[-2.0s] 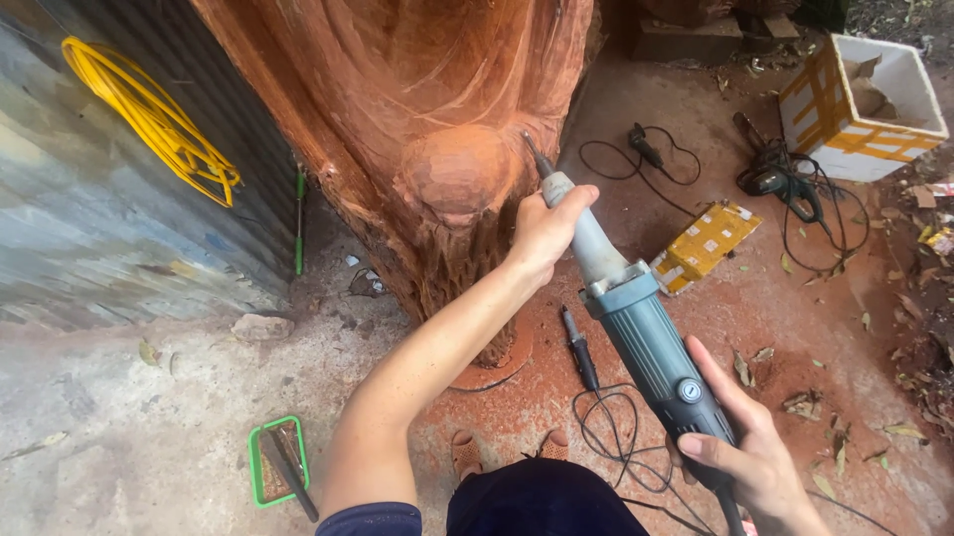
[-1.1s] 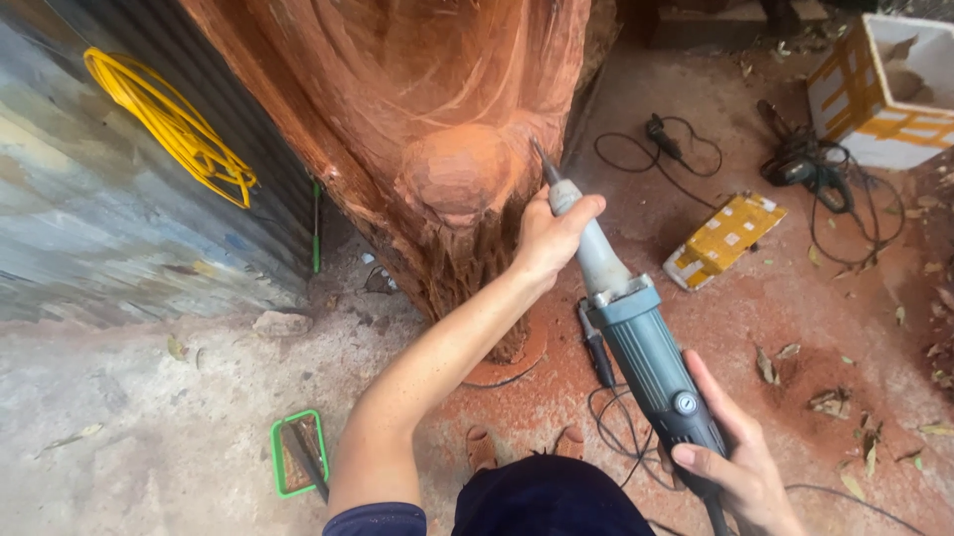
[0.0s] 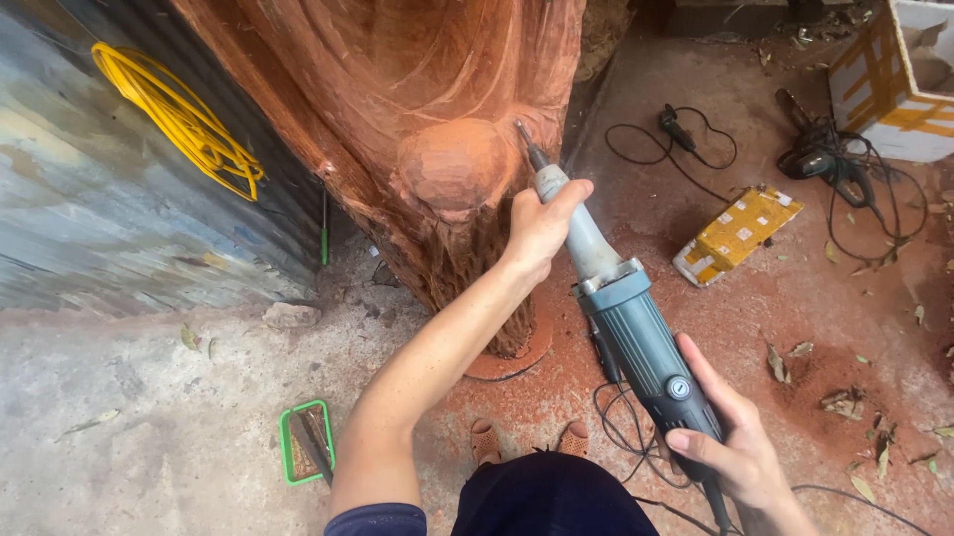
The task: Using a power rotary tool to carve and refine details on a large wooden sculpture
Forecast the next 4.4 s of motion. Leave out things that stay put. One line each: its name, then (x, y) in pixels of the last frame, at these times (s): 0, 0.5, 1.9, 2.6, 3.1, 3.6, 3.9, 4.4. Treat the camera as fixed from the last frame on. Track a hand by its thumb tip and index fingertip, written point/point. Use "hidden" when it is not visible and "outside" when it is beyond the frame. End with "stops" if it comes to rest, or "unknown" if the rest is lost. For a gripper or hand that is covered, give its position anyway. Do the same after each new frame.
teal and grey rotary die grinder: (620, 304) (624, 312) (604, 324) (602, 329) (597, 333) stops
left hand: (587, 187)/(569, 205) (592, 192)/(576, 206) (585, 202)/(570, 213) (590, 211)/(570, 203) (588, 215)/(570, 205) stops
right hand: (669, 437)/(680, 337) (670, 445)/(684, 345) (633, 449)/(651, 360) (630, 452)/(650, 363) (620, 454)/(642, 368) (613, 455)/(639, 368) stops

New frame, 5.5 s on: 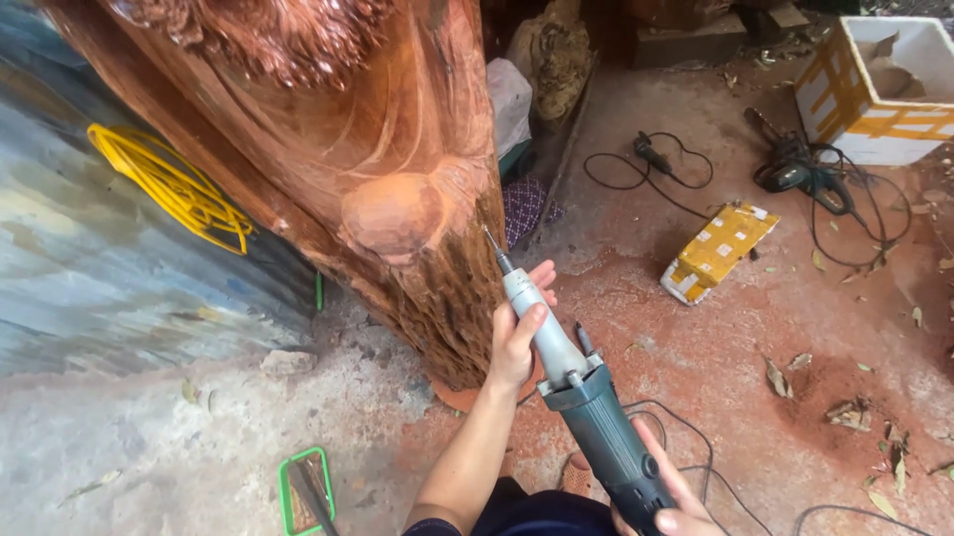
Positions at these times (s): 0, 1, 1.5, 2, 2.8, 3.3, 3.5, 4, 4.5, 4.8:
teal and grey rotary die grinder: (583, 398) (524, 355) (515, 364) (510, 368) (497, 356) (503, 364) (505, 367) (502, 369) (510, 375) (511, 380)
left hand: (543, 305)/(549, 268) (494, 242)/(486, 205) (494, 250)/(501, 222) (495, 256)/(490, 209) (479, 249)/(484, 266) (486, 253)/(486, 210) (489, 255)/(487, 210) (490, 259)/(495, 217) (497, 263)/(496, 221) (503, 269)/(499, 262)
right hand: (662, 514)/(632, 422) (559, 472)/(585, 404) (525, 488)/(570, 416) (512, 498)/(563, 418) (508, 502)/(555, 415) (514, 501)/(559, 420) (516, 503)/(561, 424) (508, 501)/(554, 424) (506, 501)/(560, 426) (510, 509)/(563, 432)

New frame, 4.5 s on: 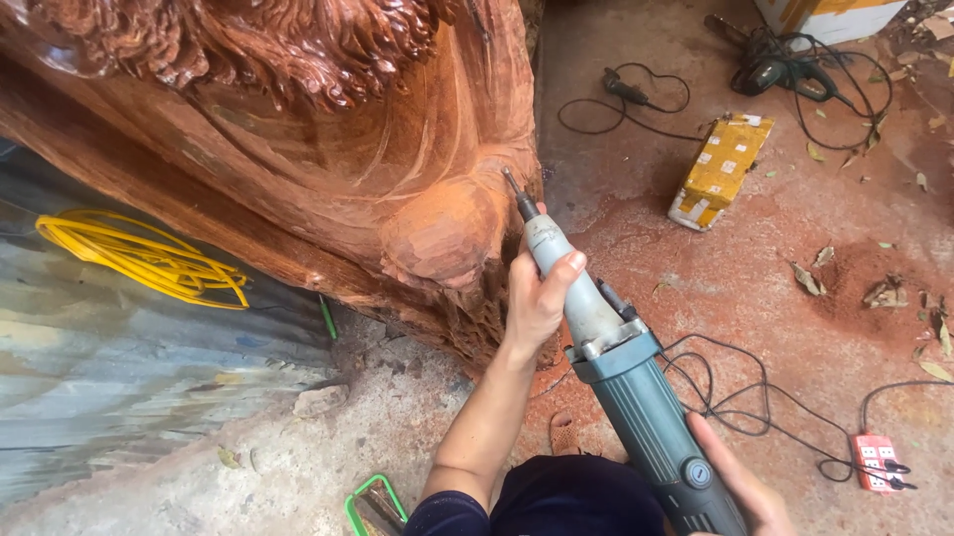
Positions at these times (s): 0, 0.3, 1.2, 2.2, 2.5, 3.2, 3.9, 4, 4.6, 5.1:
teal and grey rotary die grinder: (623, 375) (627, 380) (618, 377) (641, 390) (686, 408) (778, 406) (640, 311) (637, 310) (634, 315) (653, 328)
left hand: (579, 257)/(548, 207) (589, 262)/(571, 253) (577, 260)/(556, 211) (606, 279)/(606, 278) (671, 292)/(668, 280) (714, 291)/(709, 290) (568, 202)/(573, 214) (567, 202)/(567, 216) (568, 207)/(563, 226) (590, 213)/(572, 214)
right hand: (661, 513)/(689, 413) (667, 520)/(694, 418) (678, 528)/(684, 417) outside/(705, 429) (721, 519)/(740, 439) unknown

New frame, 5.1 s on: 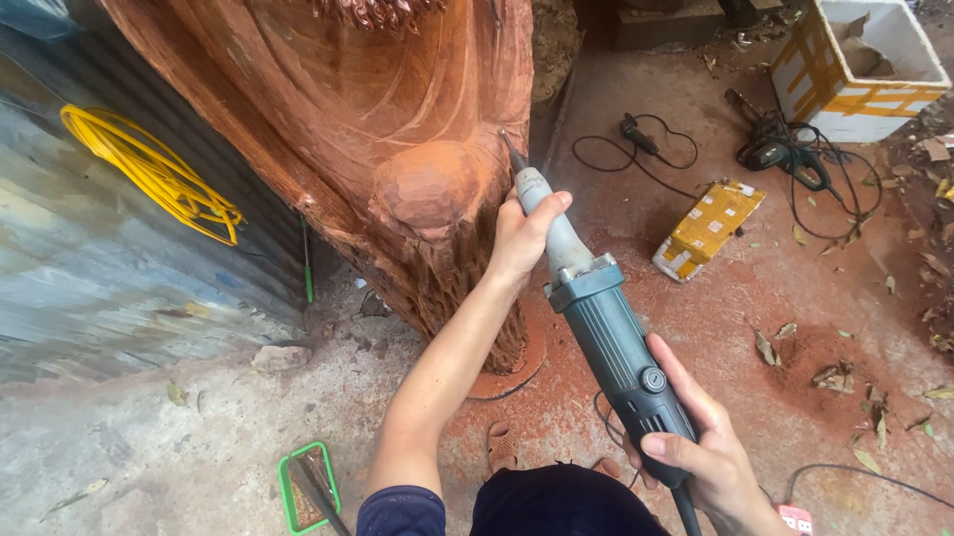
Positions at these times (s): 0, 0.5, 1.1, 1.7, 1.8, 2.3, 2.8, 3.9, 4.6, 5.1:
teal and grey rotary die grinder: (593, 304) (580, 290) (587, 306) (589, 318) (586, 314) (588, 316) (587, 312) (573, 320) (570, 328) (568, 334)
left hand: (563, 195)/(551, 198) (544, 186)/(539, 203) (563, 201)/(552, 197) (570, 210)/(553, 199) (567, 207)/(551, 200) (569, 212)/(551, 203) (567, 209)/(551, 201) (560, 214)/(546, 209) (561, 226)/(548, 222) (563, 236)/(549, 224)
right hand: (646, 441)/(653, 336) (638, 432)/(639, 323) (631, 442)/(645, 341) (630, 447)/(644, 350) (628, 444)/(641, 347) (631, 444)/(644, 351) (632, 440)/(643, 346) (596, 434)/(617, 356) (588, 442)/(610, 363) (582, 447)/(607, 372)

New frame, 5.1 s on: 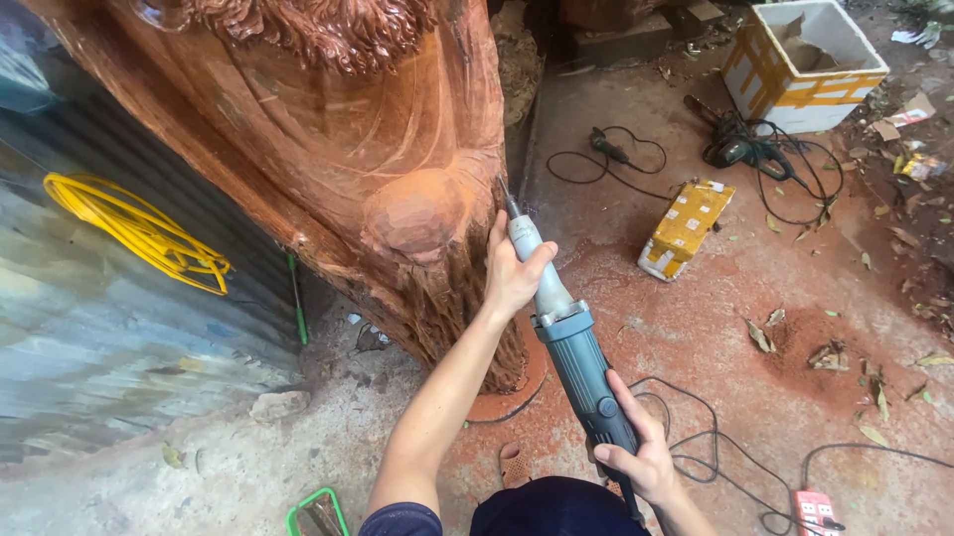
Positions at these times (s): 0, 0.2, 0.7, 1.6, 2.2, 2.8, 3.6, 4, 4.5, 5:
right hand: (597, 449)/(611, 372) (593, 445)/(608, 369) (592, 446)/(606, 371) (590, 444)/(603, 371) (588, 448)/(602, 378) (590, 443)/(601, 372) (595, 447)/(604, 379) (594, 447)/(604, 378) (590, 448)/(600, 381) (579, 436)/(588, 373)

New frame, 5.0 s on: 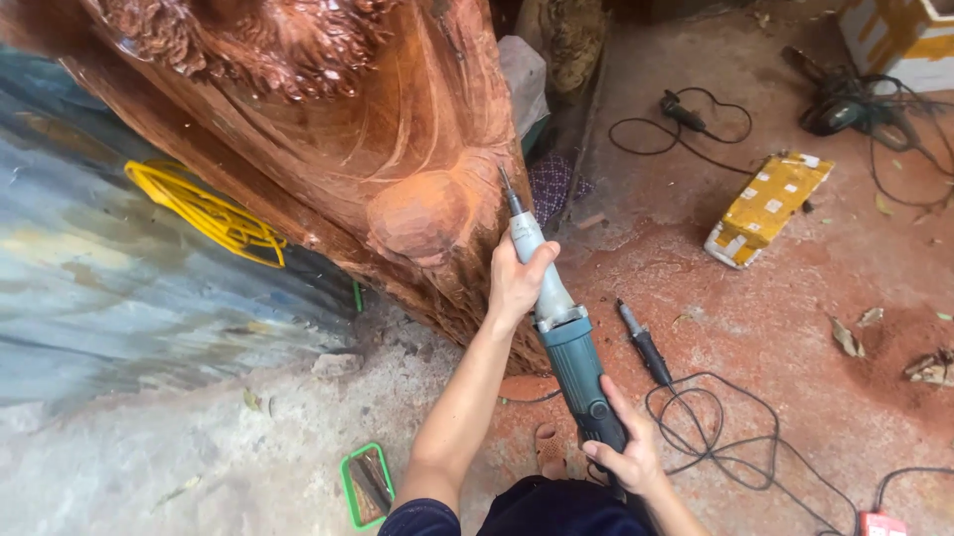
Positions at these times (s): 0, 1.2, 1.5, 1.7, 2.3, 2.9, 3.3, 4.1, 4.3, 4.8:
teal and grey rotary die grinder: (568, 344) (588, 333) (608, 356) (625, 357) (654, 344) (635, 346) (608, 334) (559, 334) stops
left hand: (554, 246)/(542, 241) (578, 242)/(564, 240) (614, 261)/(589, 246) (624, 280)/(608, 258) (545, 495)/(539, 487) (536, 422)/(543, 425) (548, 321)/(553, 309) (533, 243)/(539, 245) stops
right hand: (587, 447)/(605, 381) (610, 431)/(618, 363) (611, 443)/(598, 390) (629, 448)/(604, 415) (655, 431)/(630, 401) (642, 437)/(622, 410) (613, 427)/(597, 392) (572, 426)/(563, 394) (572, 430)/(558, 403) (566, 430)/(553, 402)

